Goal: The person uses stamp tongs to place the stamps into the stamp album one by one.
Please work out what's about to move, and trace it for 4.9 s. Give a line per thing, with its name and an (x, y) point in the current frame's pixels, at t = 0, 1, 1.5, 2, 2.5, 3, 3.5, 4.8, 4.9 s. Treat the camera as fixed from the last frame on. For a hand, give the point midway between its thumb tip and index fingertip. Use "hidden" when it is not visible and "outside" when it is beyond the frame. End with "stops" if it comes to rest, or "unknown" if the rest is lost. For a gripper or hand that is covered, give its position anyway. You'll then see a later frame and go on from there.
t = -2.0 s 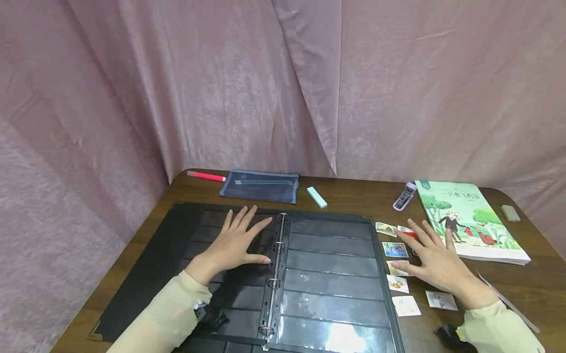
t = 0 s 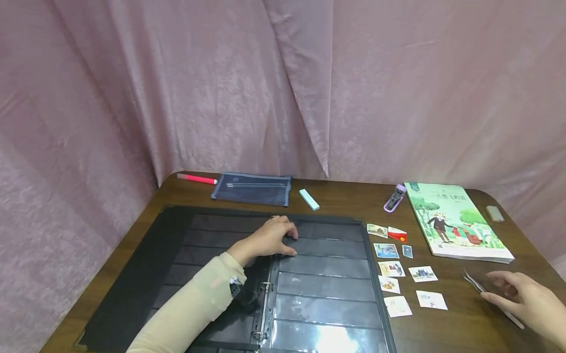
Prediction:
metal stamp tongs: (493, 299) (490, 293) (493, 285) (480, 274) (468, 265) (453, 255) (433, 244) (407, 230) (407, 230)
right hand: (481, 285) (487, 297) (491, 290) (477, 277) (466, 265) (451, 257) (432, 243) (405, 229) (405, 229)

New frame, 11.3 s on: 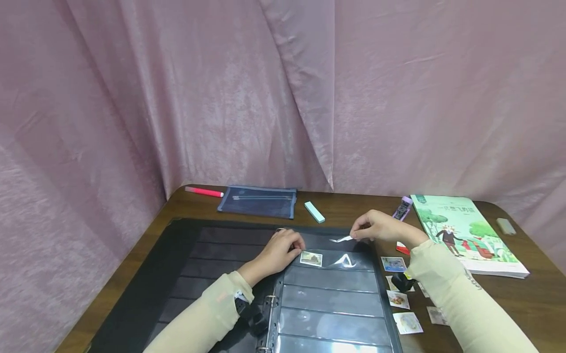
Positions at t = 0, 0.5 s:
metal stamp tongs: (348, 238) (369, 233)
right hand: (349, 237) (371, 233)

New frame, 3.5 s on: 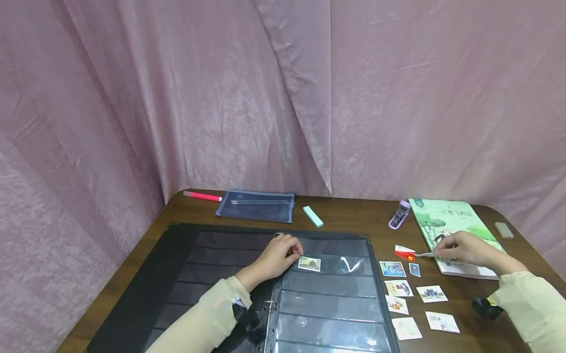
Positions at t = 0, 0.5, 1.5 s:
metal stamp tongs: (432, 254) (429, 252) (427, 238)
red and white stamp: (405, 253) (404, 253) (402, 241)
right hand: (429, 254) (426, 252) (426, 237)

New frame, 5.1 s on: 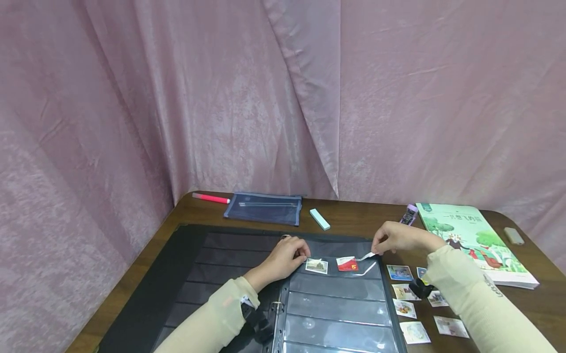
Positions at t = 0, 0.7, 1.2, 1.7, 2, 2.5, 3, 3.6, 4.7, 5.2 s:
metal stamp tongs: (370, 254) (368, 251) (369, 255) (372, 251) (380, 250) (396, 251) (416, 259) (429, 266) (419, 268) (420, 269)
left hand: (305, 256) (305, 256) (305, 256) (305, 256) (307, 258) (312, 271) (311, 280) stops
right hand: (371, 251) (369, 247) (371, 251) (375, 248) (382, 247) (397, 248) (417, 256) (429, 264) (417, 267) (418, 267)

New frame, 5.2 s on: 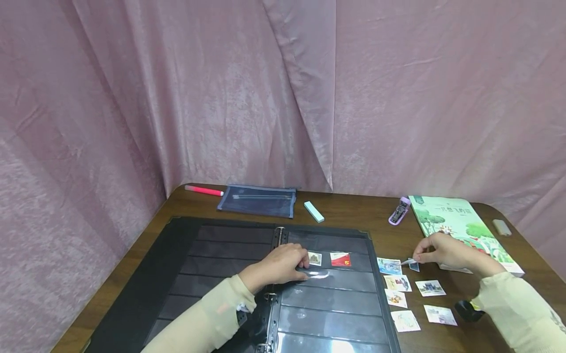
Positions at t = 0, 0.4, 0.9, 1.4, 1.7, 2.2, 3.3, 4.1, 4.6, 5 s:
metal stamp tongs: (411, 261) (413, 258) (412, 252) (412, 247) (411, 243) (411, 237) (385, 235) (358, 250) (345, 257) (340, 261)
large blue picture stamp: (389, 266) (391, 263) (388, 256) (387, 247) (386, 241) (386, 234) (361, 235) (334, 251) (321, 260) (317, 268)
white stamp with colorful figures: (397, 282) (398, 280) (398, 274) (397, 266) (395, 261) (389, 256) stops
right hand: (409, 259) (412, 255) (410, 250) (412, 246) (410, 244) (409, 238) (385, 235) (358, 249) (344, 256) (340, 262)

